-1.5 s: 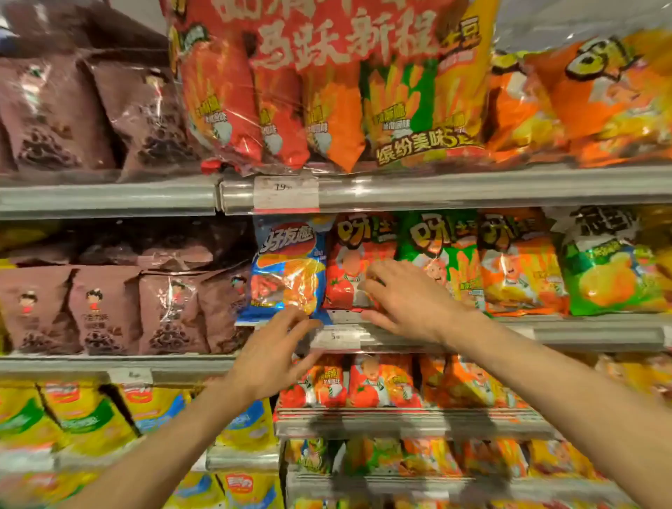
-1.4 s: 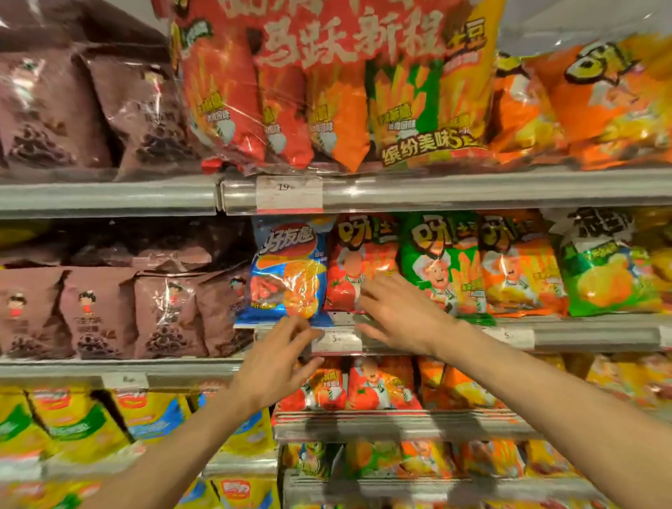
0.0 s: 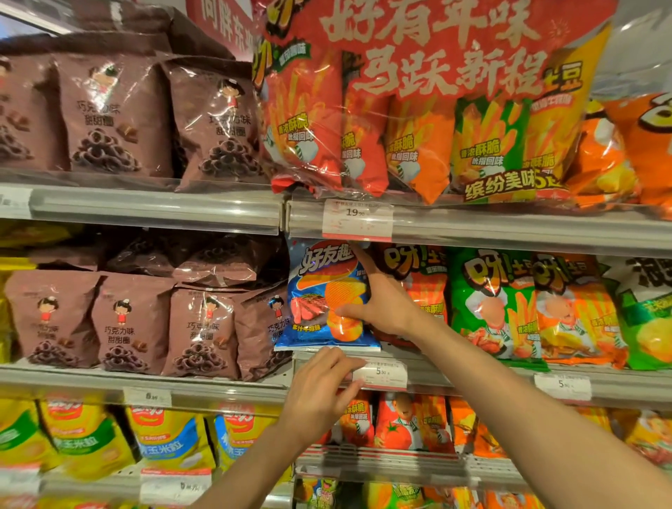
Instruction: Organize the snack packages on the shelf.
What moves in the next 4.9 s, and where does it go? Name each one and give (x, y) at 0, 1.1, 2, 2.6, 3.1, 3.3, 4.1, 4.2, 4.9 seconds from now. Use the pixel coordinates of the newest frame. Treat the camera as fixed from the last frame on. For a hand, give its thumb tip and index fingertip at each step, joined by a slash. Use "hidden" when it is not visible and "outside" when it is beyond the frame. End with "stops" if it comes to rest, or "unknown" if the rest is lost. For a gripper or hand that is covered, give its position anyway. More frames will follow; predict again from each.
left hand: (365, 382)/(365, 364) (371, 384)/(371, 364) (372, 383)/(372, 363) (369, 384)/(366, 364) (392, 478)/(377, 434) (443, 491)/(422, 444) (551, 402)/(540, 374) (546, 399)/(538, 373) (556, 399)/(546, 374)
right hand: (334, 310)/(351, 291) (420, 293)/(442, 280) (410, 301)/(432, 274) (417, 340)/(437, 300) (474, 488)/(493, 445) (528, 495)/(538, 458) (603, 402)/(596, 383) (595, 397)/(584, 379) (596, 316)/(594, 289)

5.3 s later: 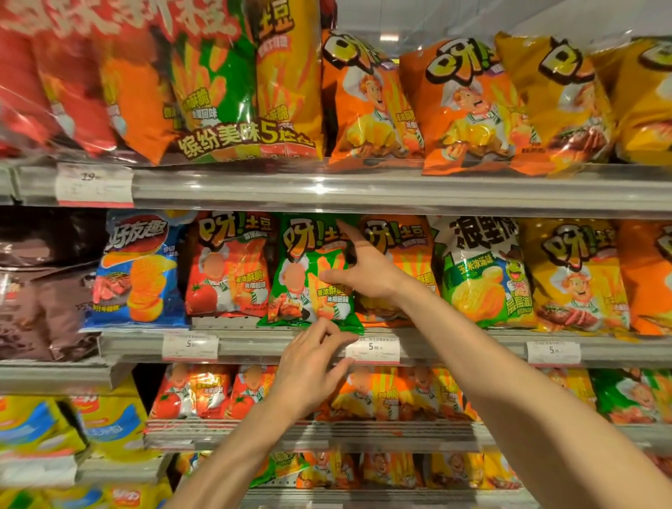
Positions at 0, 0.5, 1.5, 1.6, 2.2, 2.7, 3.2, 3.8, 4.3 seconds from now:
left hand: (355, 359)/(354, 337) (355, 357)/(354, 336) (372, 350)/(364, 338) (371, 350)/(364, 337) (364, 356)/(361, 337) (363, 355)/(358, 336) (358, 362)/(358, 338) (376, 453)/(362, 411) (503, 434)/(469, 408)
right hand: (321, 274)/(341, 221) (320, 273)/(347, 213) (419, 282)/(429, 254) (410, 276)/(428, 249) (396, 278)/(430, 242) (392, 276)/(426, 241) (401, 323)/(421, 282) (455, 472)/(477, 431) (599, 441)/(589, 413)

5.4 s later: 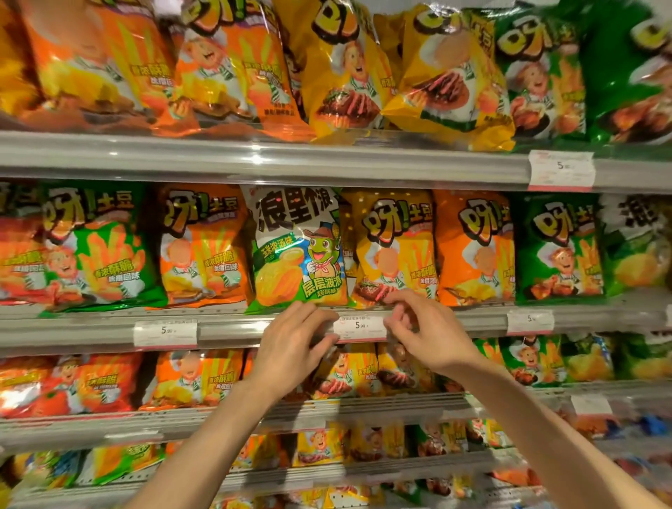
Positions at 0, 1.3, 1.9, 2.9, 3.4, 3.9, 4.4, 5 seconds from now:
yellow potato stick bag: (395, 248) (395, 248) (391, 251) (384, 251) (381, 250) (385, 246) stops
left hand: (336, 336)/(333, 319) (337, 335)/(334, 319) (347, 334)/(344, 319) (346, 335)/(343, 320) (345, 335)/(342, 318) (335, 383)/(332, 344) (378, 413)/(362, 391) (531, 351)/(506, 335)
right hand: (388, 315)/(382, 301) (296, 257)/(322, 193) (407, 257)/(435, 221) (394, 258)/(415, 204) (396, 257)/(422, 216) (391, 382)/(402, 345) (459, 416)/(458, 399) (586, 350)/(576, 334)

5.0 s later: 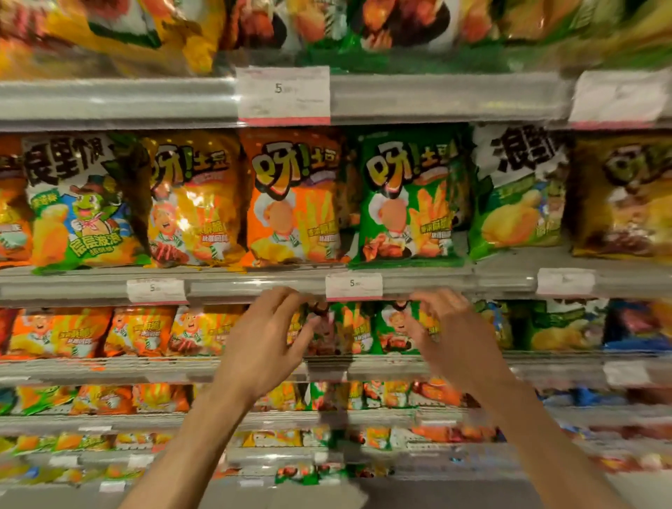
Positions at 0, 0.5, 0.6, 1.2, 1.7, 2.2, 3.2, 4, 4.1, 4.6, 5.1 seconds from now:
left hand: (314, 320)/(306, 301) (327, 292)/(325, 281) (329, 294)/(327, 278) (330, 296)/(330, 276) (329, 298)/(331, 275) (329, 299)/(330, 274) (338, 299)/(337, 274) (337, 298)/(337, 275) (337, 299)/(337, 275) (331, 327)/(331, 295) (384, 385)/(382, 368)
right hand: (407, 320)/(410, 301) (373, 291)/(373, 272) (372, 292)/(373, 270) (362, 233)/(363, 211) (310, 208)/(324, 146) (308, 206)/(323, 143) (399, 241)/(444, 174) (389, 236)/(422, 183) (390, 237)/(428, 185) (393, 325)/(426, 285) (463, 390)/(467, 370)

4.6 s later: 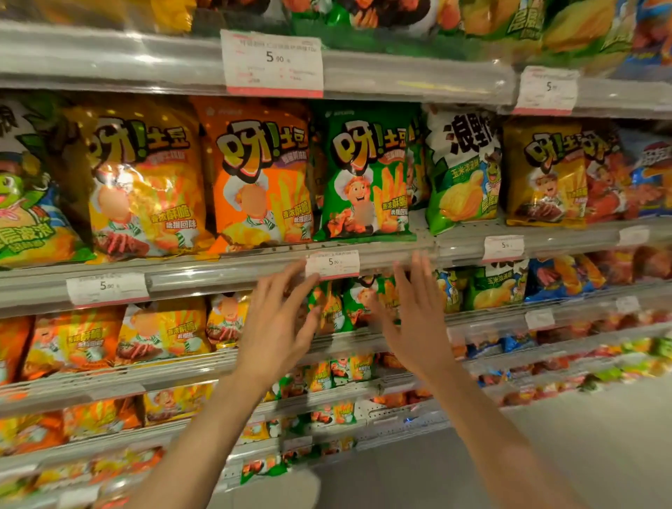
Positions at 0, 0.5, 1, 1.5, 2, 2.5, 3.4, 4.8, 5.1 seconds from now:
green and white corn chip bag: (463, 168) (463, 168) (463, 168) (463, 168) (463, 168) (463, 177) (473, 180) stops
left hand: (315, 308)/(311, 277) (368, 356)/(364, 342) (497, 298)/(476, 283) (491, 259)/(484, 238) (494, 259)/(487, 239) (495, 258)/(491, 235) (495, 259)/(490, 237) (500, 262)/(494, 242) (503, 260)/(500, 238)
right hand: (373, 299)/(398, 260) (434, 350)/(433, 333) (551, 285)/(538, 281) (526, 251)/(529, 241) (533, 236)/(529, 230) (478, 191)/(485, 133) (492, 183)/(502, 132) (571, 194)/(579, 159) (559, 197)/(574, 146)

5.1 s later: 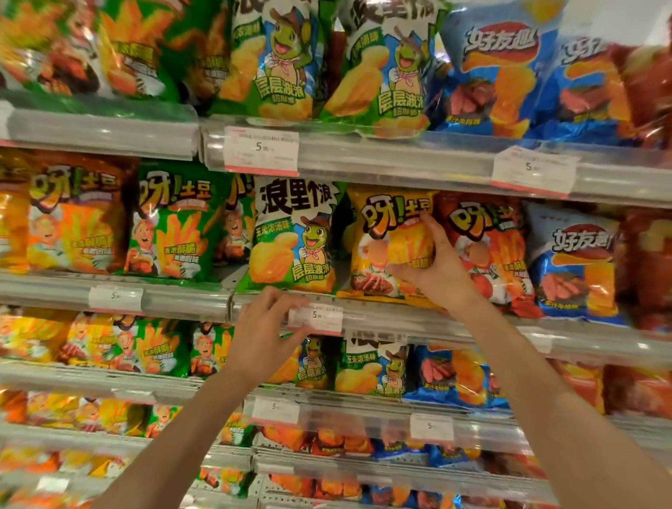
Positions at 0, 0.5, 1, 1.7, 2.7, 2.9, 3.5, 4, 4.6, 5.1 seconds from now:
left hand: (310, 330)/(306, 304) (309, 329)/(304, 303) (303, 330)/(303, 305) (354, 378)/(349, 344) (503, 343)/(496, 324) (501, 345)/(495, 328) (499, 348)/(498, 325) (505, 348)/(503, 324) (505, 346)/(502, 324) (511, 346)/(504, 323)
right hand: (391, 269)/(423, 214) (372, 265)/(418, 214) (358, 326)/(391, 289) (409, 393)/(427, 357) (544, 348)/(537, 334) (544, 346)/(544, 331) (560, 297)/(561, 287) (499, 257)/(525, 218) (500, 255)/(527, 227) (589, 274)/(614, 266)

